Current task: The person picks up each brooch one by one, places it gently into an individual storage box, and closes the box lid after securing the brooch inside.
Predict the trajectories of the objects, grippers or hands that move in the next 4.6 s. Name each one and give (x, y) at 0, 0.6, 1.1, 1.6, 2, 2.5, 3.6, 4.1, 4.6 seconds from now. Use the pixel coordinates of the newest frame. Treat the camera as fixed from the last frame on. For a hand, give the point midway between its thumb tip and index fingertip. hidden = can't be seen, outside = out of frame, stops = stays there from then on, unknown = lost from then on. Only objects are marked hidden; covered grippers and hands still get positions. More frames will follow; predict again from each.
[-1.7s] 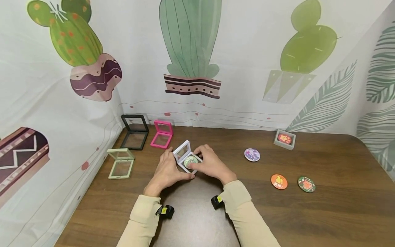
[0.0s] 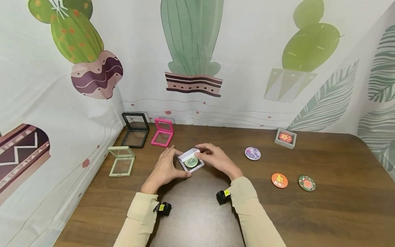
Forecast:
left hand: (182, 165) (182, 165) (182, 165) (181, 164) (181, 165) (182, 166) (181, 165) (182, 165) (178, 153)
right hand: (191, 151) (193, 155) (192, 157) (193, 160) (192, 160) (192, 160) (190, 161) (190, 161) (193, 159)

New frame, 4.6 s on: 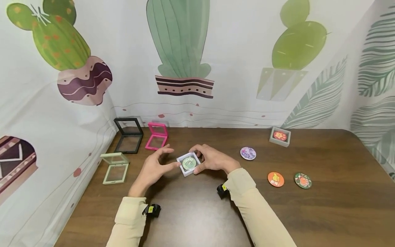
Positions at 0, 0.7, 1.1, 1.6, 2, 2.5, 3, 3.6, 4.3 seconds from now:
pale lavender storage box: (189, 164) (201, 156) (208, 152) (215, 147) (220, 144) (228, 141) (233, 139) (239, 136) (240, 136)
light green round brooch: (189, 163) (201, 155) (208, 151) (215, 147) (220, 144) (228, 141) (233, 139) (239, 136) (240, 136)
left hand: (172, 156) (152, 134) (148, 129) (145, 126) (148, 127) (149, 128) (149, 129) (150, 130) (153, 133)
right hand: (188, 162) (200, 154) (207, 150) (214, 147) (219, 143) (227, 140) (231, 138) (238, 136) (241, 134)

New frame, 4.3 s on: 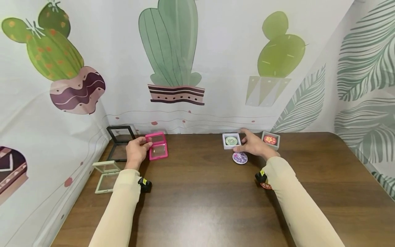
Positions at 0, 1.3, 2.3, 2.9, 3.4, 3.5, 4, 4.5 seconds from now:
pink storage box: (157, 146) (161, 152) (164, 155) (166, 156) stops
orange round brooch: (266, 183) (266, 183) (266, 183) (267, 181) (267, 181) (266, 181) (265, 178) (259, 174)
left hand: (147, 141) (150, 147) (151, 151) (154, 153) (158, 160) (158, 161) stops
right hand: (233, 139) (246, 156) (256, 175) (258, 181) (262, 182) (262, 182) (261, 181) (255, 177)

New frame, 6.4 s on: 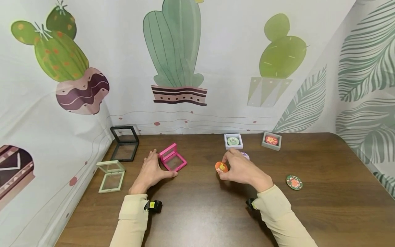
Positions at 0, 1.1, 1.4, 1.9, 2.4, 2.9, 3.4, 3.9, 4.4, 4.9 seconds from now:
orange round brooch: (222, 167) (211, 170) (212, 170) (210, 169) (207, 169) (203, 168) (199, 166) (193, 164) (186, 163) (182, 163)
right hand: (219, 169) (208, 172) (209, 172) (207, 171) (204, 171) (201, 170) (196, 168) (189, 166) (183, 165) (179, 165)

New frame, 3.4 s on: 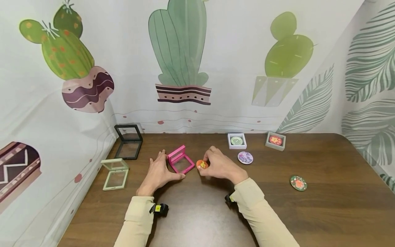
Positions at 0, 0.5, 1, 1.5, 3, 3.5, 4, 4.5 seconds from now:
orange round brooch: (202, 165) (196, 163) (189, 162) (185, 162) (182, 162) stops
right hand: (199, 167) (193, 165) (186, 164) (182, 164) (178, 163) (181, 159) stops

